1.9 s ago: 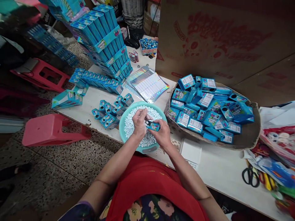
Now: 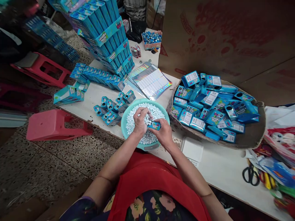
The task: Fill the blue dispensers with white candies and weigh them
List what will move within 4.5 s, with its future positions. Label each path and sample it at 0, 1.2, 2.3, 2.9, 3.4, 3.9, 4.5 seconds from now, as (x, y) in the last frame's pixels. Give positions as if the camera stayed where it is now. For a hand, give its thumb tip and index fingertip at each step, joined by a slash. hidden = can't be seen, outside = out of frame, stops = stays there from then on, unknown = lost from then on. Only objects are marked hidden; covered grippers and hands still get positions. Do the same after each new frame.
blue candy dispenser: (154, 125) (153, 123) (191, 144) (199, 150) stops
blue candy dispenser: hidden hidden hidden (220, 119) (229, 128) (173, 137) (154, 125)
left hand: (147, 109)/(146, 113) (145, 104)/(147, 111) (156, 125)/(154, 118) (152, 119)/(150, 115) (142, 108)/(145, 110) (146, 114)/(146, 115) (146, 106)/(144, 111)
right hand: (150, 127)/(153, 123) (149, 125)/(152, 120) (189, 145)/(195, 141) (218, 119)/(231, 119) (225, 129)/(236, 115) (172, 144)/(172, 126) (151, 128)/(153, 121)

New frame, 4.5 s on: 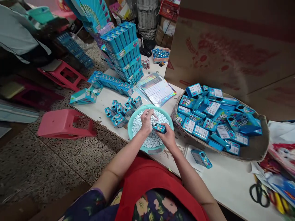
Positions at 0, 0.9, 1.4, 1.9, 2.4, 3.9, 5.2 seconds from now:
blue candy dispenser: (159, 128) (160, 127) (160, 127) (162, 127) (170, 129) (159, 129) (181, 151)
left hand: (154, 110)/(152, 114) (154, 108)/(155, 113) (157, 109)/(157, 112) (159, 108)/(160, 110) (159, 125)/(156, 123) (154, 111)/(155, 118) (156, 123)/(154, 124)
right hand: (156, 131)/(159, 125) (157, 129)/(160, 124) (158, 129)/(161, 124) (160, 126)/(162, 122) (168, 130)/(172, 125) (160, 131)/(161, 127) (182, 152)/(188, 149)

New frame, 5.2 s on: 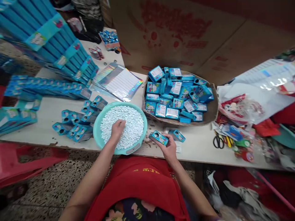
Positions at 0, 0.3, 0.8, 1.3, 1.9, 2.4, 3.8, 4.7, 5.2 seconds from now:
blue candy dispenser: (177, 135) (177, 135) (180, 135) (148, 126) (143, 123) (170, 130) (179, 136) (169, 131) (160, 129)
left hand: (126, 121)/(125, 123) (127, 119)/(125, 119) (129, 119)/(129, 120) (134, 114)/(142, 118) (129, 114)/(136, 117) (130, 121)/(129, 118) (138, 120)/(135, 118) (162, 124)/(163, 122) (155, 126)/(155, 127)
right hand: (158, 141)/(162, 135) (157, 137)/(161, 133) (179, 136)/(184, 135) (150, 129)/(152, 123) (144, 126)/(144, 121) (170, 134)/(176, 127) (182, 143)/(188, 138) (172, 135)/(176, 131) (160, 133)/(163, 128)

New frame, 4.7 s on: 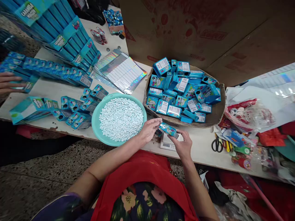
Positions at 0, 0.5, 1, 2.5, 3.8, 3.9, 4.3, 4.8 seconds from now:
blue candy dispenser: (167, 130) (157, 127) (150, 126) hidden hidden hidden hidden hidden
blue candy dispenser: (158, 133) hidden hidden (178, 137) (177, 137) (177, 137) (165, 137) (147, 133)
left hand: (161, 122)/(161, 120) (153, 123)/(153, 124) (142, 130)/(147, 117) (131, 117)/(131, 113) (130, 123)/(130, 124) (129, 123)/(128, 123) (133, 115)/(133, 121) (139, 118)/(144, 126)
right hand: (170, 134)/(175, 131) (158, 131)/(162, 127) (151, 130)/(154, 124) (178, 140)/(183, 134) (182, 145)/(186, 142) (178, 144)/(185, 138) (164, 141)/(168, 135) (145, 137)/(148, 130)

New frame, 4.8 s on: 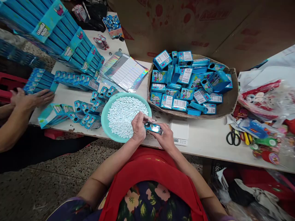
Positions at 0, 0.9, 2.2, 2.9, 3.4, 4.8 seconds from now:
blue candy dispenser: (153, 128) (184, 131) stops
left hand: (142, 112)/(148, 119) (143, 118)/(142, 116) (158, 119)/(157, 120) (186, 128)/(192, 130) (169, 120)/(170, 121) (157, 119)/(156, 119)
right hand: (151, 131)/(153, 124) (199, 140)/(202, 136) (198, 144)/(198, 142) (203, 144)/(202, 143) (202, 143)/(201, 142) (195, 139)/(194, 138)

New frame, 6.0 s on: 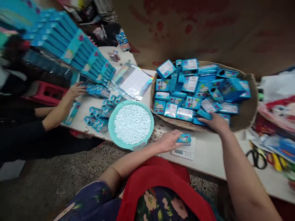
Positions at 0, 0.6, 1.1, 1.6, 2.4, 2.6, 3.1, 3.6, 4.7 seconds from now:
blue candy dispenser: (184, 139) (103, 131) (102, 126) stops
blue candy dispenser: (212, 119) (222, 122) (161, 142) (167, 139) (157, 137) (163, 141) (151, 134) (139, 130) (137, 127)
left hand: (180, 142)/(181, 135) (104, 136)/(97, 132) (107, 130)/(97, 128) (141, 148)/(140, 144) (145, 137)/(145, 130) (144, 129)/(144, 123) (130, 122)/(131, 122) (122, 119)/(123, 120) (122, 114)/(122, 115)

